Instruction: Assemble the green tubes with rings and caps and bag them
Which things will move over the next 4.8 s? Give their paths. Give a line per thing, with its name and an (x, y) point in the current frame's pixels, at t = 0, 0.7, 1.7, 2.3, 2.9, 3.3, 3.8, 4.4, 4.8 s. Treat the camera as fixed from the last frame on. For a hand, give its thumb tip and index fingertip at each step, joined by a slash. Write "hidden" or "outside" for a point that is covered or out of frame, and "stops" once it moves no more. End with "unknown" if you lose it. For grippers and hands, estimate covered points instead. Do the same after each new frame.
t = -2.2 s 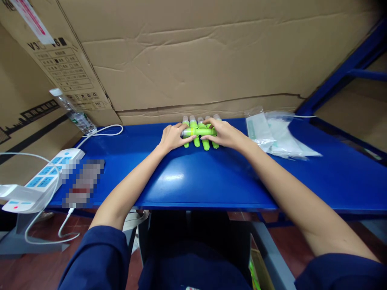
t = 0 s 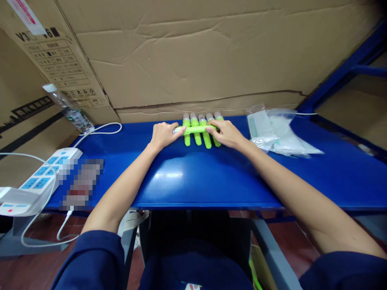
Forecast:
green tube with clear cap: (195, 130) (195, 133) (189, 130) (188, 119) (168, 134) (172, 135) (173, 133) (178, 131) (181, 131)
clear plastic bag with paper insert: (261, 128) (261, 128) (261, 128) (261, 128) (261, 128) (261, 128) (260, 128) (246, 117) (217, 122)
left hand: (185, 128)/(176, 130) (181, 126)/(175, 134) (167, 110)/(173, 121) (199, 124)/(193, 116) (171, 132)/(167, 125) (174, 127)/(168, 122) (177, 129)/(171, 124) (179, 133)/(176, 124) (180, 126)/(181, 124)
right hand: (205, 127)/(207, 131) (204, 133)/(205, 140) (197, 131)/(202, 132) (195, 126)/(191, 140) (201, 127)/(200, 132) (247, 111)/(249, 110) (257, 122)/(263, 116) (243, 110)/(242, 109) (215, 119)/(215, 112)

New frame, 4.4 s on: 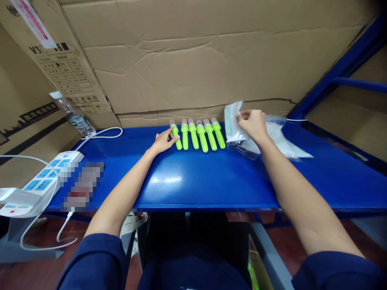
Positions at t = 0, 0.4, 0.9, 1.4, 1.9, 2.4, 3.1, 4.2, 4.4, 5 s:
green tube with clear cap: (218, 134) (217, 129) (215, 123) (223, 140) (220, 134) (214, 120) (197, 129) (184, 142) (182, 142) (178, 146)
clear plastic bag with paper insert: (235, 123) (209, 128) (179, 141) (171, 142) (170, 148) (174, 152) (173, 155) (176, 156) stops
left hand: (177, 137)/(175, 128) (178, 131)/(179, 129) (182, 132)/(175, 126) (174, 138)/(174, 131) (177, 141)/(175, 128) (182, 144)/(182, 130) (185, 143)/(184, 134) (191, 141)/(188, 134) (190, 138)/(187, 134) (190, 135)/(188, 133)
right hand: (237, 117)/(237, 115) (211, 124)/(211, 118) (207, 127)/(203, 129) (219, 129)/(220, 127) (218, 123)/(220, 130) (221, 108)/(220, 115) (205, 121)/(214, 112) (197, 127)/(199, 118) (194, 130)/(197, 117) (188, 140)/(190, 122)

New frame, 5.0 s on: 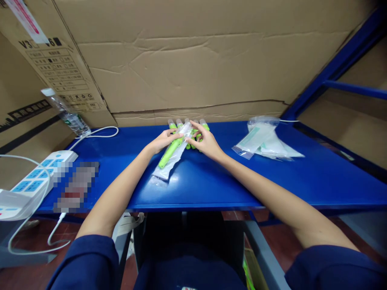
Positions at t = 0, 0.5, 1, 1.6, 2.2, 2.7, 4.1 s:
green tube with clear cap: (175, 146) (170, 152) (171, 157) (169, 156) (166, 160) (167, 161) (169, 159)
clear plastic bag with paper insert: (172, 154) (170, 157) (173, 160) (172, 158) (168, 162) stops
left hand: (186, 135)/(184, 133) (186, 136)/(186, 134) (188, 136)/(188, 137) (187, 137)/(188, 141) (186, 146)/(184, 148) (185, 147)/(183, 147) (184, 131)/(186, 139)
right hand: (185, 139)/(187, 122) (180, 143)/(183, 130) (190, 135)/(187, 132) (190, 136)/(189, 138) (186, 130)/(189, 138) (183, 137)/(184, 138) (185, 140)/(174, 134)

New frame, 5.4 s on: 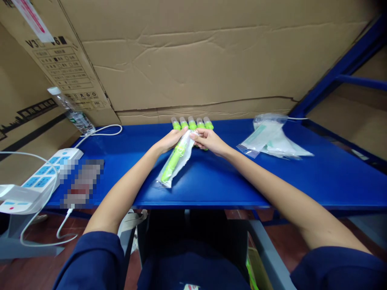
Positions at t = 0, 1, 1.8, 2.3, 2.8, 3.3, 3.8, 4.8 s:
green tube with clear cap: (175, 158) (186, 134) (156, 133) (156, 137) (155, 139) (155, 133) stops
green tube with clear cap: (201, 125) (201, 125) (201, 125) (201, 125) (201, 125) (201, 125) (201, 125) (216, 127)
clear plastic bag with paper insert: (176, 160) (188, 134) (157, 135) (157, 137) (158, 138) (157, 132) stops
clear plastic bag with paper insert: (255, 139) (255, 139) (255, 139) (255, 139) (256, 137) (211, 130) (186, 142) (179, 152)
left hand: (191, 126)/(191, 139) (191, 138)/(188, 136) (159, 134)/(151, 129) (160, 124)/(149, 123) (159, 120)/(154, 119) (179, 123)/(180, 125) (181, 125)/(177, 130) (184, 136)/(182, 139)
right hand: (189, 135)/(194, 140) (207, 117)/(209, 120) (232, 118)/(234, 113) (244, 130)/(254, 124) (254, 128)/(266, 117) (205, 124)/(207, 124) (207, 127)/(202, 124) (217, 110)/(219, 119)

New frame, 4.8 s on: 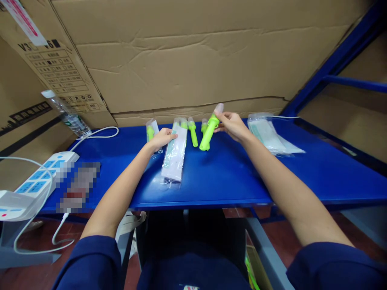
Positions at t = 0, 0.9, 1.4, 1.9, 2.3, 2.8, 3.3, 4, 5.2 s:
green tube with clear cap: (211, 127) (201, 126) (187, 145) (177, 160) (189, 157) (188, 159) (188, 160) (189, 158) (183, 144)
clear plastic bag with paper insert: (175, 153) (172, 165) (173, 164) (174, 164) (188, 163) (188, 166) (189, 166) (189, 164) (184, 147)
left hand: (180, 137)/(178, 140) (191, 146)/(189, 145) (193, 144)/(190, 144) (189, 138)/(185, 138) (189, 129)/(189, 137) (184, 131)/(184, 130) (184, 131)/(182, 130) (187, 126)/(183, 135) (169, 115)/(169, 127)
right hand: (212, 110)/(214, 119) (207, 116)/(213, 113) (197, 123)/(198, 128) (189, 128)/(191, 133) (187, 129)/(190, 133) (187, 131)/(190, 130) (188, 133)/(191, 130) (187, 131)/(191, 129) (184, 156)/(179, 150)

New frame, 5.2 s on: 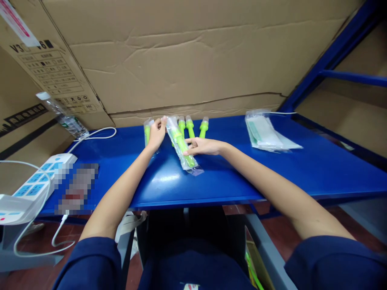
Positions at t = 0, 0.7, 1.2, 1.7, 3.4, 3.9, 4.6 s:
green tube with clear cap: (181, 143) (171, 132) (164, 138) (165, 139) (165, 144) stops
clear plastic bag with paper insert: (182, 146) (172, 135) (164, 141) (165, 141) (163, 148) stops
clear plastic bag with paper insert: (262, 131) (262, 131) (262, 131) (258, 129) (178, 146) (172, 150) (171, 158)
left hand: (166, 114)/(166, 127) (169, 125)/(164, 121) (165, 131)/(159, 127) (161, 126)/(159, 128) (179, 124)/(173, 124) (181, 129)/(173, 127) (184, 138)/(180, 134)
right hand: (182, 155)/(177, 149) (180, 133)/(181, 134) (222, 111)/(218, 111) (246, 130)/(250, 127) (242, 127)/(242, 122) (203, 127)/(200, 125) (204, 116)/(210, 104)

